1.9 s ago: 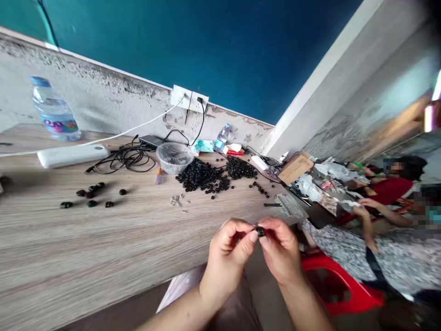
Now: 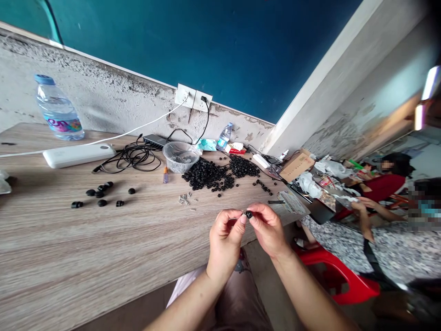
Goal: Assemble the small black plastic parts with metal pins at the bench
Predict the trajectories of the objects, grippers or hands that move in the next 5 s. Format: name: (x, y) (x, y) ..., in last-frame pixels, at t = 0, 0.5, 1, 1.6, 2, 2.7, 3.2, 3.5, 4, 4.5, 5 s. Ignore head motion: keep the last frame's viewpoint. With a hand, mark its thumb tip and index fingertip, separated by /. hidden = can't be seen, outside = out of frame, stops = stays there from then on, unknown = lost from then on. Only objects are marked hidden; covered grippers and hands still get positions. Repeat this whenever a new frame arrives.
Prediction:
black plastic toggle assembly: (249, 214) (248, 216) (253, 215) (258, 216) (256, 215) (253, 217) (257, 220) (258, 223) (243, 227) (227, 232) (222, 235)
left hand: (245, 219)/(243, 217) (246, 220)/(245, 219) (250, 221)/(250, 218) (251, 222)/(251, 219) (251, 222)/(252, 219) (248, 223)/(250, 221) (252, 228)/(255, 224) (253, 231)/(257, 228) (239, 235)/(241, 234) (221, 241)/(224, 240) (216, 246)/(218, 244)
right hand: (250, 217)/(251, 211) (249, 218)/(250, 212) (254, 219)/(256, 212) (260, 219)/(262, 212) (259, 219)/(260, 213) (256, 221)/(257, 213) (259, 224)/(260, 215) (260, 227)/(261, 219) (247, 230)/(247, 221) (232, 234)/(231, 227) (227, 237)/(227, 230)

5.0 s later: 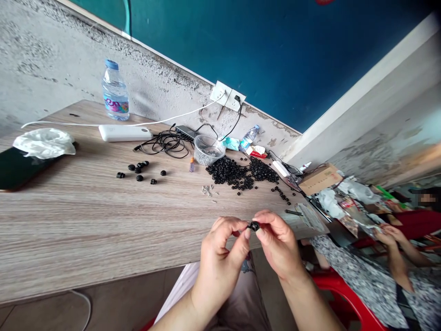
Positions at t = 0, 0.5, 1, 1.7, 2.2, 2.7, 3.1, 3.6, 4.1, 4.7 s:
black plastic toggle assembly: (254, 226) (255, 227) (259, 228) (265, 226) (266, 224) (265, 224) (265, 223) (266, 223) (266, 221) (269, 223)
left hand: (248, 234)/(251, 233) (250, 234)/(253, 232) (254, 237)/(254, 228) (259, 231)/(258, 225) (260, 227)/(255, 224) (259, 228)/(254, 224) (258, 227)/(254, 223) (257, 229)/(255, 224) (256, 227)/(253, 220) (256, 223)/(253, 219)
right hand: (257, 229)/(257, 223) (257, 231)/(258, 226) (261, 232)/(261, 227) (263, 232)/(266, 227) (265, 233)/(266, 226) (264, 233)/(267, 226) (261, 232)/(263, 227) (262, 231)/(267, 226) (262, 233)/(264, 228) (259, 232)/(256, 219)

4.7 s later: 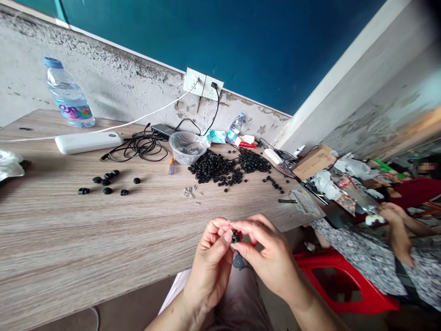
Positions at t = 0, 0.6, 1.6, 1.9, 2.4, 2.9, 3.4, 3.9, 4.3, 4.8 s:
black plastic toggle assembly: (236, 236) (239, 237) (245, 241) (243, 240) (233, 246) (182, 209) (148, 184) (123, 165) stops
small black plastic plunger: hidden hidden hidden hidden hidden hidden hidden (216, 186) (203, 226) (193, 232)
left hand: (230, 231)/(228, 226) (235, 231)/(236, 229) (241, 241)/(240, 229) (241, 242)/(237, 230) (237, 246)/(231, 236) (147, 183)/(144, 188) (134, 167)/(132, 172) (201, 212)/(201, 212) (200, 226)/(199, 226) (193, 230)/(191, 233)
right hand: (236, 239)/(230, 227) (241, 241)/(238, 236) (248, 240)/(242, 238) (247, 240)/(238, 234) (241, 245)/(231, 239) (233, 219)/(230, 209) (225, 193)/(224, 190) (216, 189)/(214, 189) (208, 227)/(201, 227) (200, 196)/(199, 199)

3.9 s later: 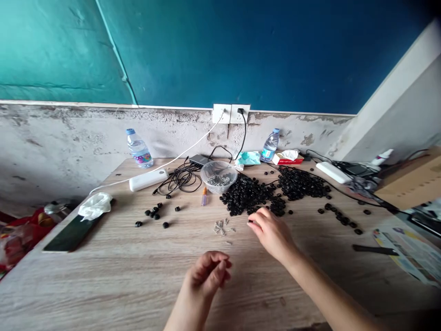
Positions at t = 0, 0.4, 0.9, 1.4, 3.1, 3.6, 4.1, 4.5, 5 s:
small black plastic plunger: (251, 221) (231, 286) (219, 293) (212, 278) (257, 292) (264, 285) (269, 279) (279, 314) outside
small black plastic housing: hidden hidden hidden hidden hidden (321, 207) (309, 240) (291, 322) outside
small metal spring pin: hidden hidden (231, 229) (227, 263) hidden hidden (272, 282) (273, 294) (276, 315)
left hand: (228, 264)/(230, 261) (226, 287)/(227, 282) (218, 292)/(218, 291) (207, 283)/(209, 275) (257, 295)/(249, 282) unknown
right hand: (250, 224)/(249, 224) (237, 287)/(229, 286) (234, 230)/(232, 234) (234, 258)/(234, 265) (259, 301)/(261, 303) (316, 207)/(318, 203) (309, 240)/(303, 234) outside/(288, 317) outside

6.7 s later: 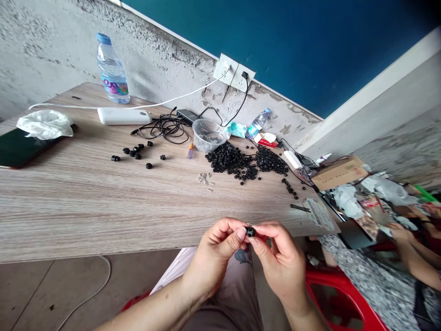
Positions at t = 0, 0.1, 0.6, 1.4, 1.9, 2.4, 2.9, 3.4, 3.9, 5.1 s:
small black plastic plunger: (247, 231) (247, 230) (247, 234) (252, 230) (261, 230) (259, 230) (262, 231) (268, 235) (271, 236) (254, 211)
small black plastic housing: (252, 232) (251, 231) (251, 236) (255, 234) (265, 231) (263, 232) (266, 233) (273, 237) (277, 238) (258, 213)
left hand: (245, 231)/(247, 232) (246, 232)/(247, 233) (245, 234)/(248, 231) (249, 228)/(250, 228) (255, 230)/(259, 227) (252, 233)/(259, 230) (255, 233)/(262, 233) (263, 236)/(269, 234) (266, 238)/(269, 234) (253, 214)/(252, 210)
right hand: (254, 237)/(253, 233) (252, 239)/(253, 234) (251, 240)/(252, 235) (255, 238)/(257, 231) (265, 239)/(266, 228) (262, 239)/(262, 229) (266, 241)/(264, 230) (272, 242)/(268, 231) (275, 243)/(270, 232) (259, 217)/(255, 208)

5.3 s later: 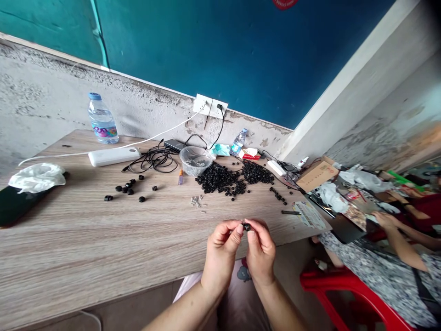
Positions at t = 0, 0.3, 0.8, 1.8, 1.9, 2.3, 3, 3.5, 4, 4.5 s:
small black plastic plunger: (244, 226) (244, 227) (246, 232) (250, 234) (250, 234) (247, 239) (249, 241) (252, 242) (254, 240) (261, 241)
small black plastic housing: (247, 227) (246, 227) (250, 232) (254, 236) (253, 236) (250, 240) (250, 242) (255, 243) (256, 241) (265, 241)
left hand: (243, 229)/(243, 226) (242, 229)/(242, 227) (243, 235)/(245, 230) (248, 233)/(251, 234) (247, 233)/(250, 235) (243, 238)/(247, 235) (244, 247)/(247, 236) (249, 253)/(254, 237) (250, 244)/(252, 236) (248, 247)/(244, 225)
right hand: (250, 231)/(245, 223) (248, 231)/(245, 223) (253, 238)/(253, 229) (258, 237)/(256, 232) (257, 237)/(256, 232) (250, 242)/(249, 230) (251, 247)/(250, 236) (256, 246)/(252, 237) (255, 246)/(254, 234) (265, 246)/(260, 238)

